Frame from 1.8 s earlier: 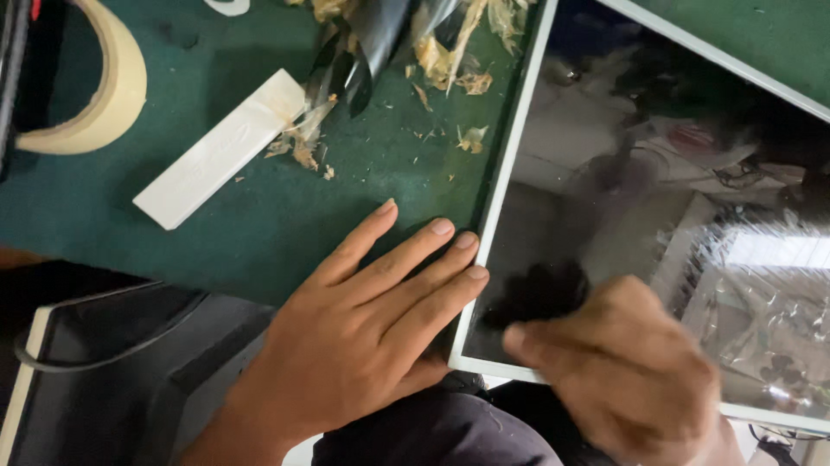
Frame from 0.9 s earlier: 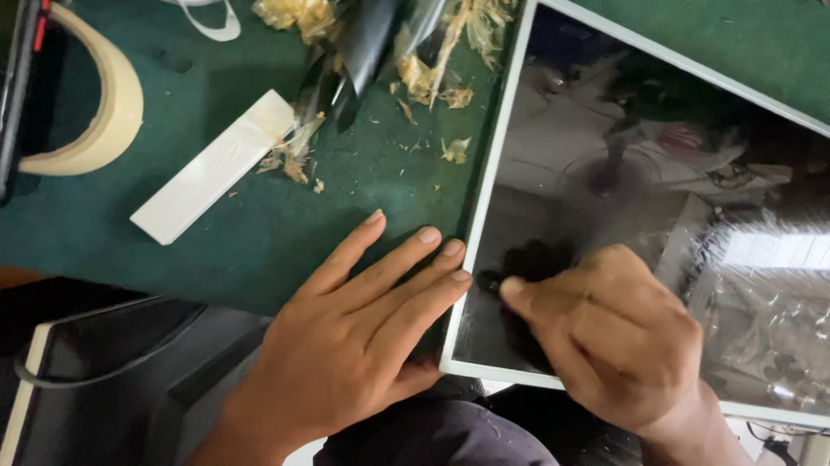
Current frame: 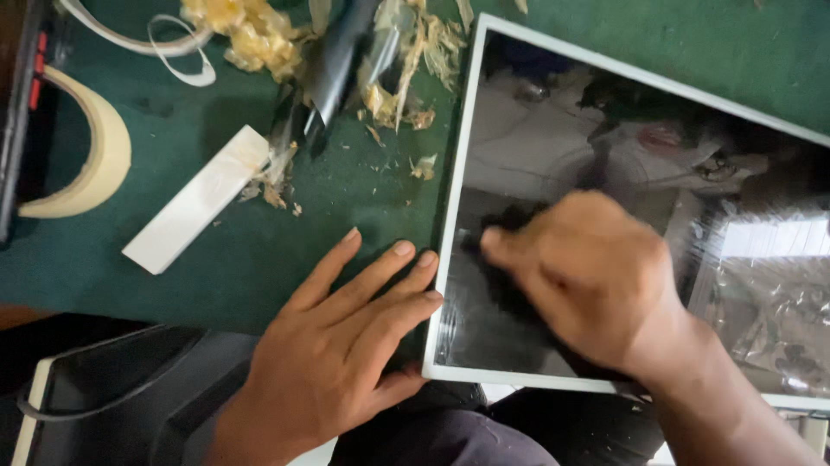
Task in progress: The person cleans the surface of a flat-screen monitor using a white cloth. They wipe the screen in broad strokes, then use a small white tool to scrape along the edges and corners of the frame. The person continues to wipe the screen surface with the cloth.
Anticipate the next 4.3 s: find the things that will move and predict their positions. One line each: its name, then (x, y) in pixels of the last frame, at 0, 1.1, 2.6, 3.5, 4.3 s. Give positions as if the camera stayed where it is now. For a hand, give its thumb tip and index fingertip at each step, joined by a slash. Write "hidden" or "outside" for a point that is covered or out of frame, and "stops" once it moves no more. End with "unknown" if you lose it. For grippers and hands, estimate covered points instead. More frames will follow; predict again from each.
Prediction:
left hand: (436, 361)/(438, 306) (440, 367)/(431, 313) (443, 365)/(430, 311) outside/(573, 337) outside
right hand: (502, 263)/(500, 266) (501, 372)/(470, 361) (624, 348)/(597, 363) (802, 408)/(768, 403) outside

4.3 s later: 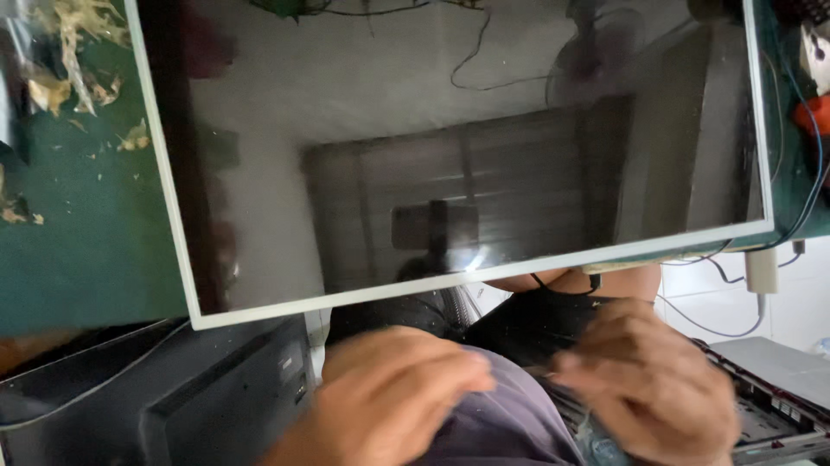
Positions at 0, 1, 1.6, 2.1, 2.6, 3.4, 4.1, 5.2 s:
thin metal scraper blade: hidden (580, 346) (625, 330) hidden hidden hidden hidden (449, 266)
left hand: (475, 387)/(483, 371) (591, 115)/(587, 3) (489, 359)/(567, 261) (445, 12)/outside unknown
right hand: (557, 389)/(566, 370) (570, 360)/(600, 344) (615, 353)/(636, 328) (589, 240)/(579, 241) (538, 235)/(522, 241) (528, 225)/(490, 243) (514, 217)/(484, 243) (484, 276)/(463, 265)

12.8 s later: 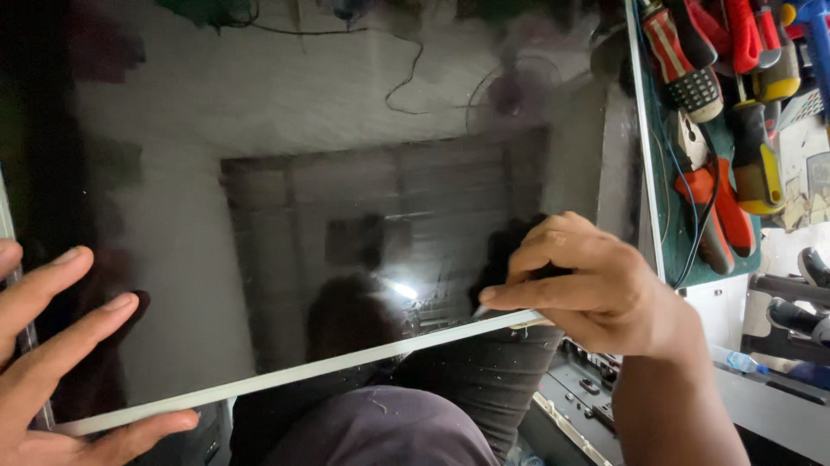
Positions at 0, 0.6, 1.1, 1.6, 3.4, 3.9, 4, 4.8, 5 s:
thin metal scraper blade: (481, 311) (486, 310) (488, 315) hidden (494, 325) (468, 331) (463, 331) (456, 336) (430, 341)
right hand: (534, 292)/(491, 304) (540, 304)/(495, 306) (537, 307)/(492, 309) (498, 318)/(453, 322) (545, 321)/(507, 322) (535, 341)/(491, 332) (527, 335)/(484, 330) (522, 345)/(475, 339) (488, 349)/(454, 342)

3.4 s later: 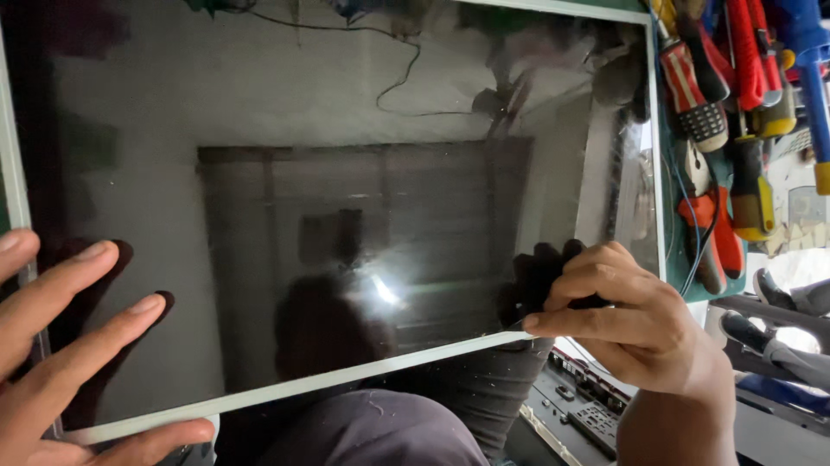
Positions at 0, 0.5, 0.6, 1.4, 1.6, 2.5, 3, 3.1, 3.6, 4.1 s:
thin metal scraper blade: (521, 331) (497, 337) (491, 336) (485, 342) (459, 346) (480, 303) (602, 332) (610, 346) (546, 439) (548, 457)
right hand: (574, 329)/(535, 329) (567, 349)/(519, 338) (559, 343)/(512, 336) (554, 352)/(504, 345) (520, 355)/(483, 347) (529, 311)/(510, 306) (608, 361)/(637, 322) (617, 367)/(642, 328) (547, 450)/(580, 413) outside/(572, 431)

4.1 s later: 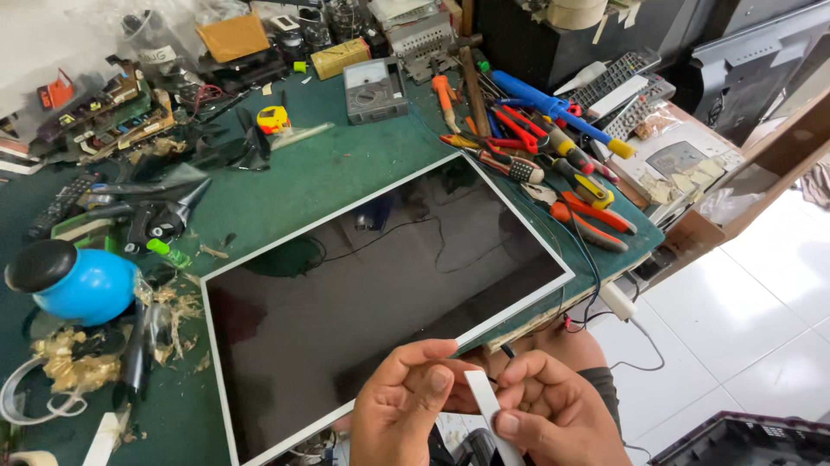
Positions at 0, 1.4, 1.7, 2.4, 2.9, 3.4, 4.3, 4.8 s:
thin metal scraper blade: (490, 408) (512, 297) (548, 289) (438, 318) (382, 349) (365, 361) (333, 385) (337, 380)
left hand: (448, 376)/(458, 356) (403, 336)/(318, 300) (492, 436)/(499, 381) (400, 427)/(403, 450) outside/(230, 397) (267, 465)/(245, 395) outside/(255, 401) (258, 465)/(252, 402)
right hand: (500, 416)/(505, 387) (525, 323)/(511, 301) (557, 310)/(544, 290) (448, 323)/(438, 314) (398, 340)/(384, 345) (403, 333)/(394, 355) (344, 361)/(339, 381) (339, 360)/(335, 380)

